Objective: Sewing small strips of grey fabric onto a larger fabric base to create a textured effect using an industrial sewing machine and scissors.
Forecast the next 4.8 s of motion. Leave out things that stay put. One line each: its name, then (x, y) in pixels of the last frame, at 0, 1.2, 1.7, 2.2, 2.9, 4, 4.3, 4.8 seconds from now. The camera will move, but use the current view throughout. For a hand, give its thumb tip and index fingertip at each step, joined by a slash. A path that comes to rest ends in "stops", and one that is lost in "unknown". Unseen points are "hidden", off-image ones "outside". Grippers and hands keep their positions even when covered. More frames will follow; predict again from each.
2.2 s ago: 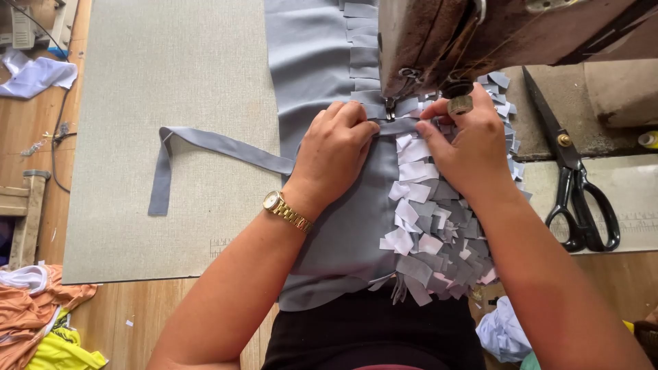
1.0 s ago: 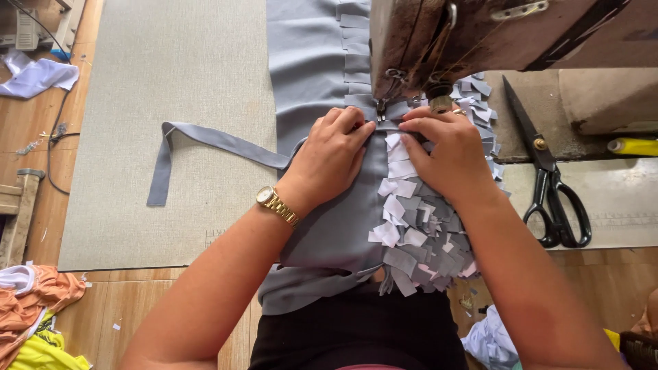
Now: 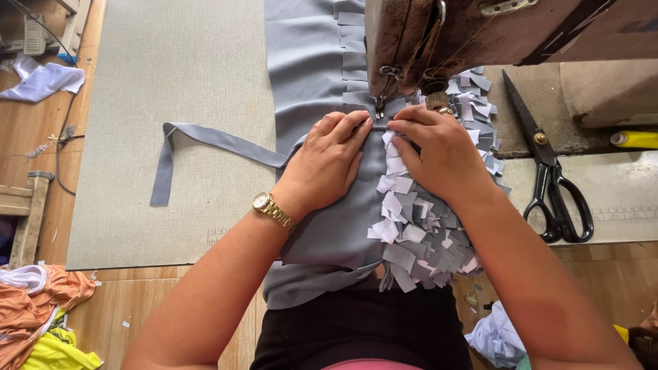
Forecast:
black tailor scissors: (546, 160) (546, 160) (546, 160) (488, 243) (385, 198) (555, 157) (558, 164) (558, 164)
long grey fabric strip: (250, 150) (249, 143) (239, 137) (228, 130) (226, 132) (219, 123) (191, 159) hidden
left hand: (358, 155)/(371, 124) (355, 152)/(363, 116) (320, 114)/(325, 113) (308, 108)/(326, 113) (310, 115)/(326, 124) (310, 112)/(310, 111) (250, 219)/(270, 230) (301, 259)/(287, 273)
right hand: (395, 136)/(391, 126) (365, 185)/(366, 150) (538, 224)/(565, 204) (541, 315)/(498, 280) (417, 213)/(396, 234) (545, 203)/(562, 185) (528, 260)/(528, 246) (483, 266)/(485, 277)

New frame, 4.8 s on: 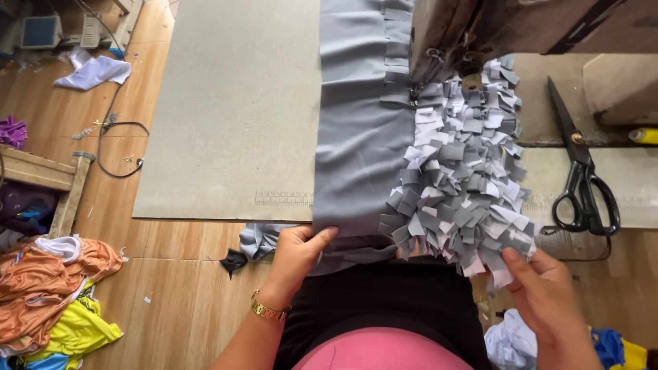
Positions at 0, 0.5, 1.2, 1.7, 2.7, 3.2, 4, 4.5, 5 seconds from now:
long grey fabric strip: hidden hidden hidden (381, 196) (324, 108) (325, 109) (323, 106) (323, 101) (324, 100)
grey fabric base with sewn-on tufts: (411, 139) (412, 131) (415, 126) (418, 125) (410, 140) (411, 138) stops
left hand: (335, 231)/(321, 242) (321, 153)/(323, 134) (345, 154)/(350, 135) (372, 193)/(384, 185) (401, 152)/(401, 107) (403, 156)/(403, 114) (404, 155)/(402, 111) (403, 153)/(402, 108) (403, 148)/(401, 103)
right hand: (503, 250)/(504, 261) (403, 209)/(408, 164) (479, 216)/(480, 184) (388, 208)/(390, 215) (430, 113)/(437, 114) (437, 105)/(449, 107) (415, 141)/(420, 116) (422, 145)/(434, 113) (423, 135)/(435, 113)

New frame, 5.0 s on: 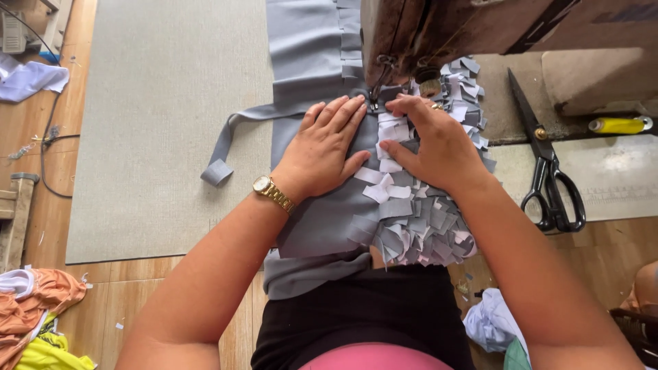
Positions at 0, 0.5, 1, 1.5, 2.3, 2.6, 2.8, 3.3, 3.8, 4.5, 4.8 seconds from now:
black tailor scissors: (545, 155) (545, 155) (545, 155) (461, 223) (386, 178) (384, 178) (391, 176) (388, 177) (540, 177) (547, 151) (547, 151)
long grey fabric strip: (276, 110) (272, 108) (249, 120) (237, 149) (235, 151) (238, 151) (237, 150) (234, 152) (242, 148) (247, 178) (245, 186)
left hand: (367, 156)/(361, 107) (360, 140)/(356, 98) (316, 108)/(314, 101) (313, 92)/(315, 84) (310, 95)/(315, 85) (309, 99)/(317, 85) (308, 100)/(316, 86) (301, 99)/(311, 85) (323, 122)/(336, 124) (330, 204)/(310, 161) (334, 212)/(312, 165)
right hand: (387, 142)/(397, 117) (424, 139)/(431, 117) (528, 207)/(547, 194) (521, 266)/(473, 252) (411, 189)/(402, 212) (403, 190)/(402, 219) (424, 182)/(404, 211) (412, 194)/(409, 223) (527, 207)/(545, 210) (416, 255)/(421, 213) (480, 237)/(453, 225)

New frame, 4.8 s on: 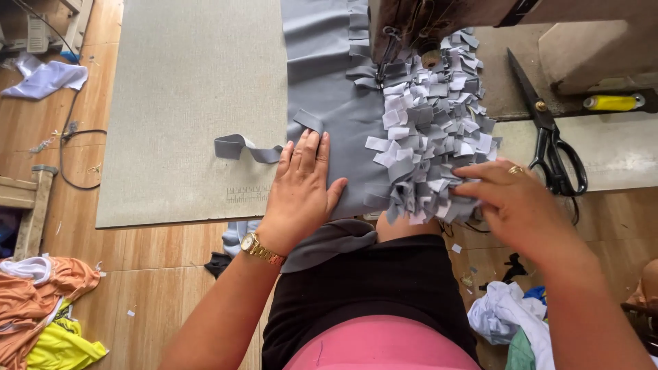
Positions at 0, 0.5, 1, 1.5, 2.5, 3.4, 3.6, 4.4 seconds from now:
long grey fabric strip: (264, 155) (259, 158) (259, 157) (260, 158) (336, 130) (366, 93) (289, 134) (295, 119)
left hand: (346, 181)/(325, 137) (338, 182)/(325, 136) (342, 181)/(324, 136) (341, 181)/(324, 135) (319, 127)/(341, 126) (352, 101)/(356, 93) (367, 117)/(377, 99) (364, 125)/(375, 96)
right hand: (482, 201)/(457, 190) (313, 181)/(333, 131) (385, 186)/(393, 140) (364, 157)/(381, 110) (367, 137)/(367, 136) (405, 94)/(412, 97) (403, 92)/(413, 85) (396, 117)/(389, 101)

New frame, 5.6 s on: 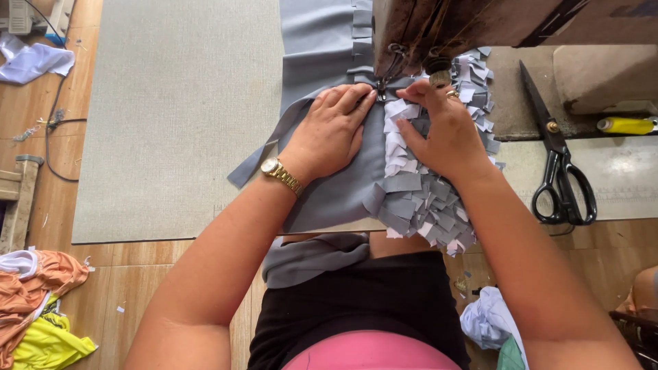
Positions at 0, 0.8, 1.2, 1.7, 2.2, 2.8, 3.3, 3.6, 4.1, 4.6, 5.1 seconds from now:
black tailor scissors: (557, 148) (544, 168) (456, 231) (400, 177) (396, 173) (550, 172) (543, 150) stops
long grey fabric strip: (288, 115) (343, 95) (346, 98) (334, 95) (319, 102) (302, 131) (287, 153) (285, 157) (285, 157) (280, 158) (280, 158)
left hand: (360, 132)/(373, 98) (333, 101)/(336, 85) (342, 105)/(340, 93) (323, 84)/(330, 75) (312, 88)/(322, 73) (309, 103)/(329, 102) (353, 175)/(339, 131) (354, 180)/(338, 136) (352, 192)/(344, 145) (355, 183)/(336, 137) (349, 186)/(335, 140)
right hand: (401, 124)/(407, 96) (547, 210)/(548, 196) (519, 271)/(459, 251) (445, 184)/(412, 211) (419, 189)/(406, 210) (530, 206)/(559, 205) (445, 237)/(452, 196) (455, 217)/(449, 204) (309, 204)/(334, 147) (401, 222)/(407, 178) (336, 169)/(352, 128)

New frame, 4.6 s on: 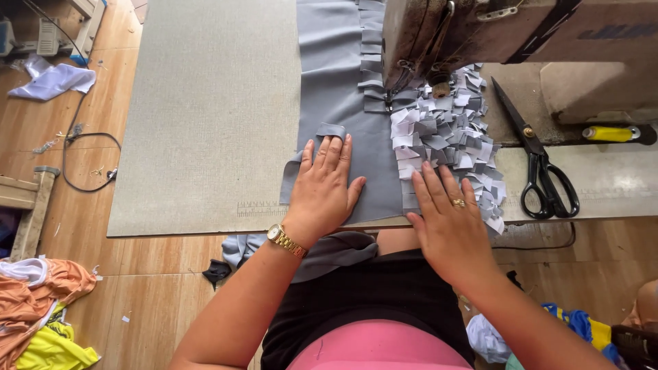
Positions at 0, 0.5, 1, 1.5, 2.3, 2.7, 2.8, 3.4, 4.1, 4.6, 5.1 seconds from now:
long grey fabric strip: (298, 157) (298, 157) (299, 156) (331, 136) (371, 111) (382, 117) (383, 117) (327, 117) (325, 116) (329, 111) (329, 111)
left hand: (365, 181)/(348, 140) (360, 184)/(348, 142) (364, 182)/(349, 141) (343, 171)/(350, 143) (361, 109)/(368, 101) (365, 120)/(369, 118) (363, 118)/(368, 118) (384, 159)/(384, 121) (385, 159)/(377, 117) (382, 162)/(385, 125) (381, 161)/(383, 115)
right hand: (408, 215)/(413, 175) (349, 167)/(363, 131) (404, 175)/(418, 136) (408, 153)/(407, 121) (405, 115)/(404, 117) (408, 112)/(418, 111) (408, 112)/(418, 111) (399, 151)/(396, 127) (397, 157)/(429, 101) (395, 157)/(399, 127) (409, 147)/(413, 123)

